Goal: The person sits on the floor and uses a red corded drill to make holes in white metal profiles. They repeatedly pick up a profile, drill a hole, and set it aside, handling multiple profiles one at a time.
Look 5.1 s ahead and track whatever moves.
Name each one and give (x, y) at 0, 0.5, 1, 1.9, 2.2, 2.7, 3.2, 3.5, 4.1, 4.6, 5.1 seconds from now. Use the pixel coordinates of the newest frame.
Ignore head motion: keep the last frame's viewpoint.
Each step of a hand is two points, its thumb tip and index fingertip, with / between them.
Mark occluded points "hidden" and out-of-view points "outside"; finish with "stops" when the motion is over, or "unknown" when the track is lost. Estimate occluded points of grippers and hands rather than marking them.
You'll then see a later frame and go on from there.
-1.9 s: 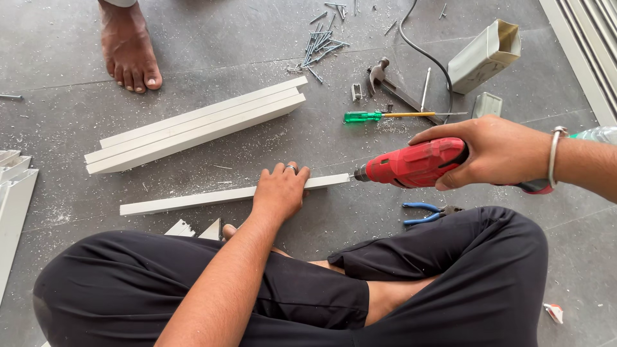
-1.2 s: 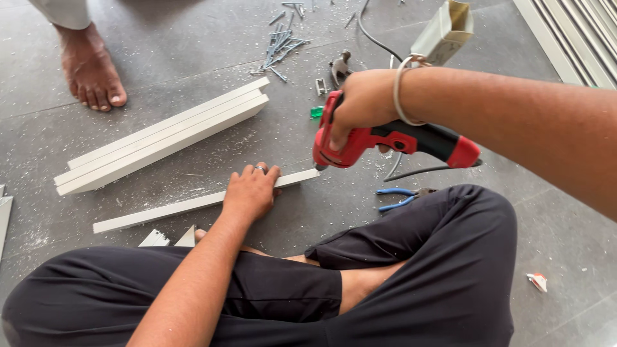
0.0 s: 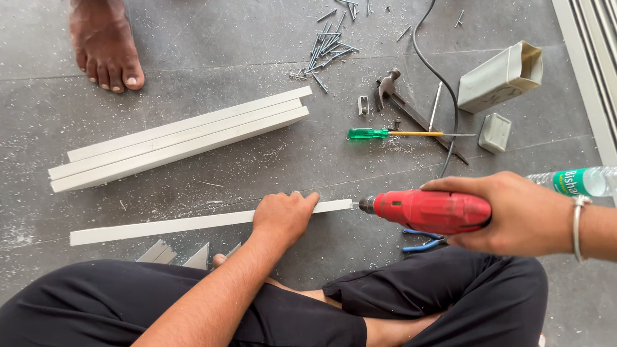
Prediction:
red corded drill: (432, 211) (433, 215) (431, 213) (418, 208) (417, 208) (417, 208) (416, 210) (420, 211) (424, 210) (426, 209) (428, 207)
white metal profile: (212, 221) (211, 224) (210, 222) (201, 222) (198, 222) (194, 221) (198, 222) (199, 221) (203, 222) stops
right hand: (450, 245)/(423, 189) (450, 250)/(420, 190) (454, 244)/(417, 190) (450, 233)/(399, 186) (449, 233)/(397, 186) (456, 229)/(397, 187) (451, 226)/(394, 189) (464, 231)/(401, 191) (471, 232)/(406, 189) (484, 232)/(407, 191) (485, 229)/(405, 192)

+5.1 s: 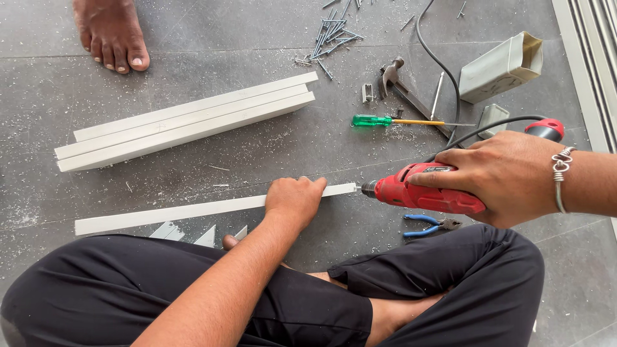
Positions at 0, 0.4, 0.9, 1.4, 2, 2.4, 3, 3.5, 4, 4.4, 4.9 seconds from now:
red corded drill: (432, 192) (432, 192) (431, 188) (428, 189) (419, 187) (452, 149) (431, 153) (420, 145) stops
white metal profile: (216, 207) (216, 207) (217, 206) (216, 204) (218, 206) (217, 203) (219, 182) (217, 181) (221, 180) (213, 83) (209, 179)
left hand: (309, 195)/(313, 191) (308, 194)/(313, 191) (308, 193)/(313, 190) (306, 194)/(312, 189) (304, 194)/(311, 188) (300, 193)/(307, 186) (301, 186)/(296, 164) (306, 178)/(332, 170) (294, 178)/(316, 142) (224, 120)/(196, 117) (205, 170)/(137, 193)
right hand: (486, 212)/(410, 177) (477, 211)/(404, 178) (463, 209)/(410, 171) (459, 210)/(406, 173) (450, 211)/(392, 177) (474, 181)/(440, 125) (433, 165)/(440, 141) (424, 154)/(422, 140) (423, 153)/(420, 142) stops

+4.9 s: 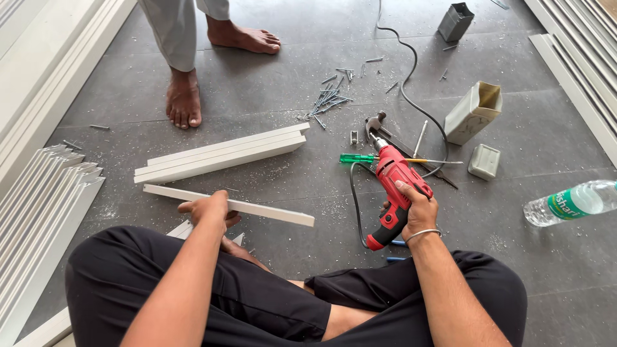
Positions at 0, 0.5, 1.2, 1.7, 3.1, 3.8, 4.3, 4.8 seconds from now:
red corded drill: (398, 181) (396, 180) (373, 188) (363, 186) (350, 179) (351, 177) (328, 169) (336, 174)
white metal profile: (228, 204) (226, 203) (224, 201) (225, 202) (226, 201) (226, 201) (223, 200) (214, 198)
left hand: (225, 196)/(179, 210) (271, 194)/(250, 170) (296, 206)/(294, 198) (298, 208)/(297, 197) (298, 208)/(297, 197) (297, 206)/(299, 196) (297, 206)/(296, 195) (301, 203)/(301, 195)
right hand: (400, 184)/(402, 182) (398, 183)/(398, 179) (374, 206)/(366, 168) (367, 206)/(360, 170) (356, 201)/(348, 164) (356, 199)/(348, 164) (330, 185)/(329, 166) (347, 193)/(345, 170)

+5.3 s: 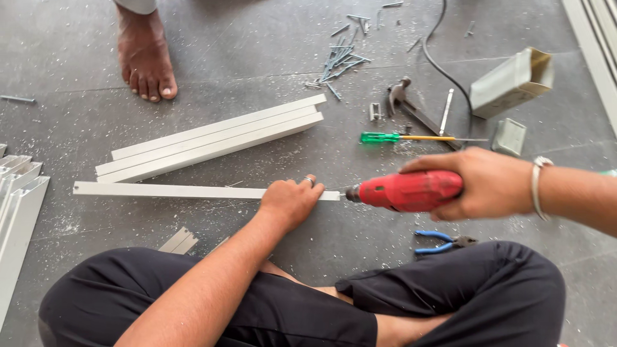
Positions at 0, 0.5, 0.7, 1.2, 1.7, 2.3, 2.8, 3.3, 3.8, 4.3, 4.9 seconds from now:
red corded drill: (410, 191) (413, 195) (411, 193) (410, 195) (411, 200) (412, 205) (411, 201) (410, 201) (410, 200) (411, 197) (407, 195)
right hand: (436, 219)/(401, 172) (432, 222)/(402, 175) (433, 220)/(396, 173) (436, 225)/(393, 177) (439, 229)/(398, 178) (449, 236)/(393, 182) (448, 227)/(388, 180) (447, 224)/(388, 181) (446, 224)/(387, 180) (442, 221)/(388, 183) (442, 219)/(384, 183)

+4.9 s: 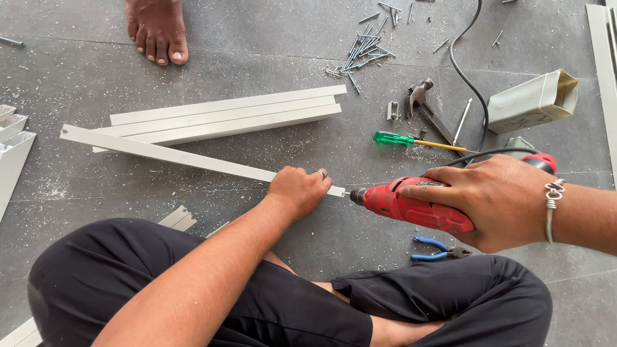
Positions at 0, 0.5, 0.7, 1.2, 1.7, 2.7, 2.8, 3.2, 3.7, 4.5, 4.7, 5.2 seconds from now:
red corded drill: (421, 204) (421, 207) (421, 206) (416, 203) (408, 201) (418, 213) (416, 217) (409, 213) (408, 211) (405, 209) (402, 203) (399, 199)
white metal profile: (202, 162) (203, 158) (205, 160) (206, 158) (215, 160) (212, 187) (213, 188) (214, 188) (213, 189) (212, 188) (214, 187) (129, 199)
left hand: (315, 189)/(320, 184) (316, 189)/(318, 184) (316, 188)/(320, 184) (316, 188)/(320, 182) (317, 186)/(323, 182) (322, 187)/(323, 162) (331, 185)/(334, 164) (331, 183)/(332, 172) (332, 183)/(332, 174) (337, 168)/(322, 175) (326, 137)/(320, 146) (182, 163)/(184, 156)
right hand: (454, 233)/(399, 188) (448, 236)/(396, 187) (457, 236)/(403, 191) (461, 228)/(401, 187) (456, 221)/(384, 190) (427, 217)/(417, 207) (427, 222)/(414, 213) (420, 213)/(406, 207) (419, 213)/(405, 206) (417, 210)/(402, 205) (416, 204)/(400, 197) (410, 198)/(396, 190)

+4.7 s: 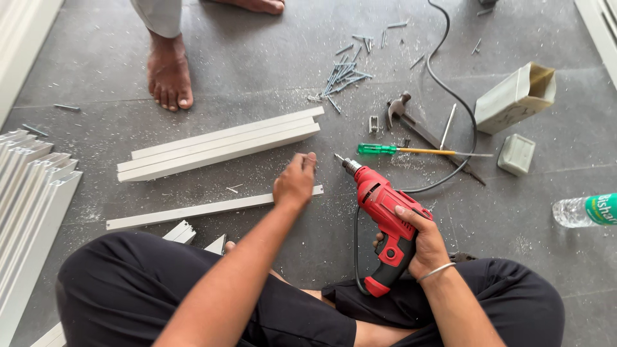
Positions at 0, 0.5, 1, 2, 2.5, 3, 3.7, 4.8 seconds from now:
red corded drill: (389, 209) (387, 206) (388, 204) (388, 205) (452, 186) (469, 186) (453, 185) (448, 185)
white metal profile: (215, 207) (145, 220) (94, 293) hidden hidden hidden hidden hidden
white metal profile: (220, 154) (220, 154) (220, 154) (222, 154) (258, 157) (272, 152) (275, 193) (240, 200)
left hand: (312, 155)/(310, 164) (188, 187)/(191, 182) (165, 226)/(152, 226) (210, 153)/(208, 141) (253, 166)/(238, 154) (262, 166)/(248, 149) (261, 209)/(269, 184) (241, 203)/(248, 187)
right hand: (399, 208)/(389, 205) (394, 203)/(384, 198) (393, 201)/(384, 198) (396, 204)/(387, 197) (470, 198)/(467, 173) (494, 195)/(464, 184) (478, 198)/(459, 178) (469, 193)/(447, 175)

